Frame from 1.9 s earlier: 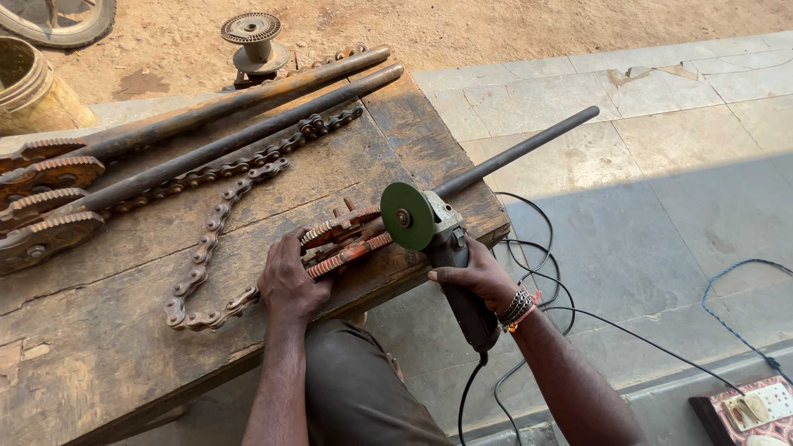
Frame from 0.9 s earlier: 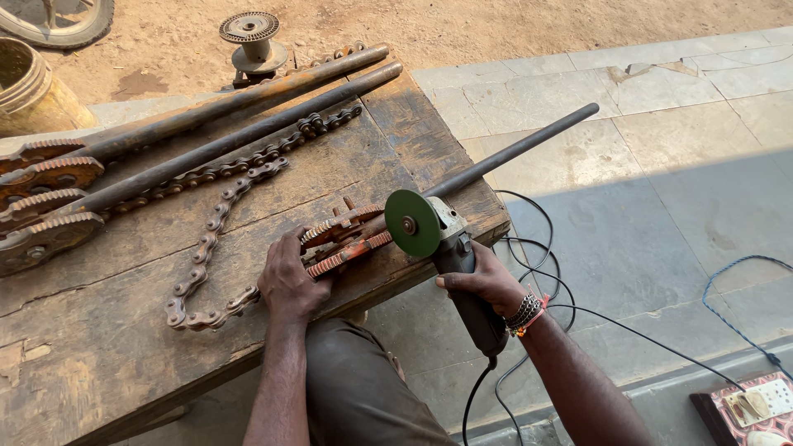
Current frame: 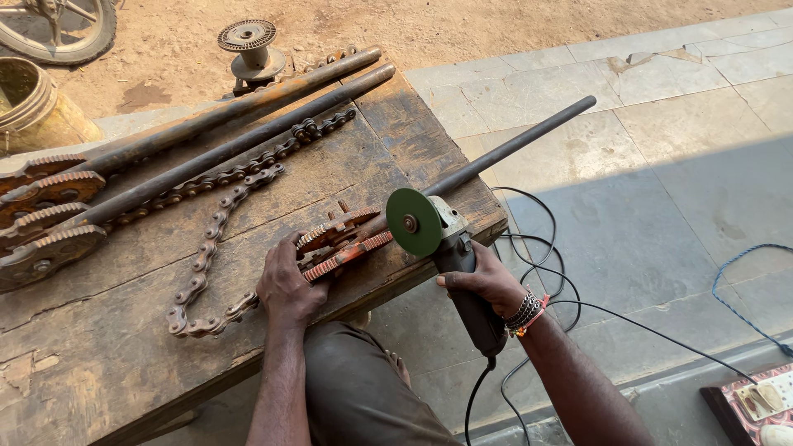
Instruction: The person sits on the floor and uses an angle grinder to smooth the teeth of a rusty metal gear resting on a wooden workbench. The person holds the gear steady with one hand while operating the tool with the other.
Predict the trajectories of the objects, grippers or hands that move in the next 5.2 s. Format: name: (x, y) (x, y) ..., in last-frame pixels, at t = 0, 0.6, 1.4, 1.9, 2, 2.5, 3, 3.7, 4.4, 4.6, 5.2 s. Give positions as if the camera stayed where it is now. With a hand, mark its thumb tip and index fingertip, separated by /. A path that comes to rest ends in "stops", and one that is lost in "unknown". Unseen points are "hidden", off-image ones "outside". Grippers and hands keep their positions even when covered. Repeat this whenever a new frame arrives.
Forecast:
chain pipe wrench with orange toothed jaws: (351, 235) (350, 235) (352, 236) (352, 236) (352, 236) (352, 235) (352, 235) (351, 236) (352, 237) (357, 235) (365, 247)
left hand: (328, 275)/(297, 236) (331, 275)/(298, 235) (327, 278)/(299, 235) (326, 278)/(299, 237) (325, 279)/(299, 238) (322, 279)/(298, 236) (325, 276)/(297, 234) (323, 277)/(299, 235) (322, 280)/(299, 237) (325, 280)/(307, 235) (327, 289)/(324, 243)

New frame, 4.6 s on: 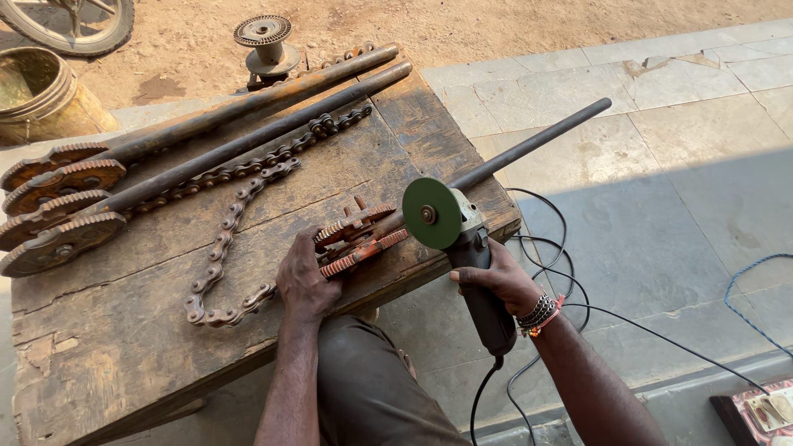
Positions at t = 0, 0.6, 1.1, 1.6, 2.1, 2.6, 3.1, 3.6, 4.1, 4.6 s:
angle grinder with green disc: (467, 249) (460, 248) (474, 254) (477, 252) (457, 253) stops
chain pipe wrench with orange toothed jaws: (367, 232) (375, 243) stops
left hand: (334, 275)/(318, 230) (336, 283)/(335, 238) (337, 285)/(344, 237) (341, 283)/(347, 242) stops
right hand: (454, 276)/(463, 248) (447, 277)/(451, 245) (461, 281)/(461, 254) (463, 280)/(462, 255) (446, 278)/(448, 254) (440, 280)/(442, 251) stops

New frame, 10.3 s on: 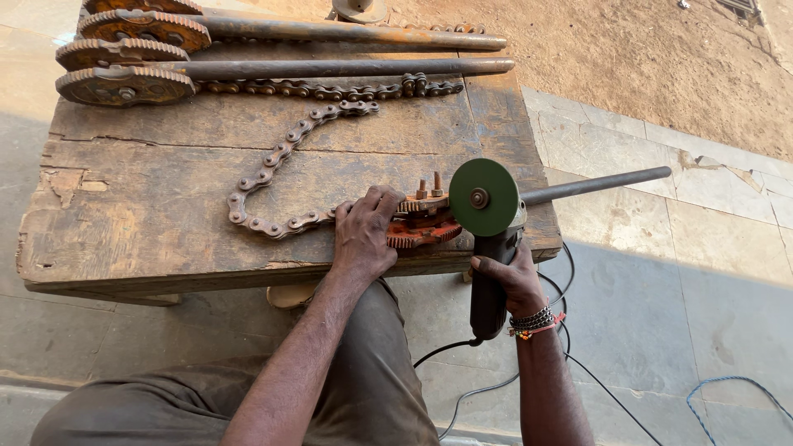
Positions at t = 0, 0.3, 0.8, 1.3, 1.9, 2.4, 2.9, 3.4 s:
right hand: (476, 262)/(482, 235) (477, 267)/(482, 240) (476, 266)/(482, 240) (477, 270)/(484, 244) (479, 268)/(484, 243) (481, 262)/(483, 242) (482, 264)/(486, 242) (486, 272)/(486, 258)

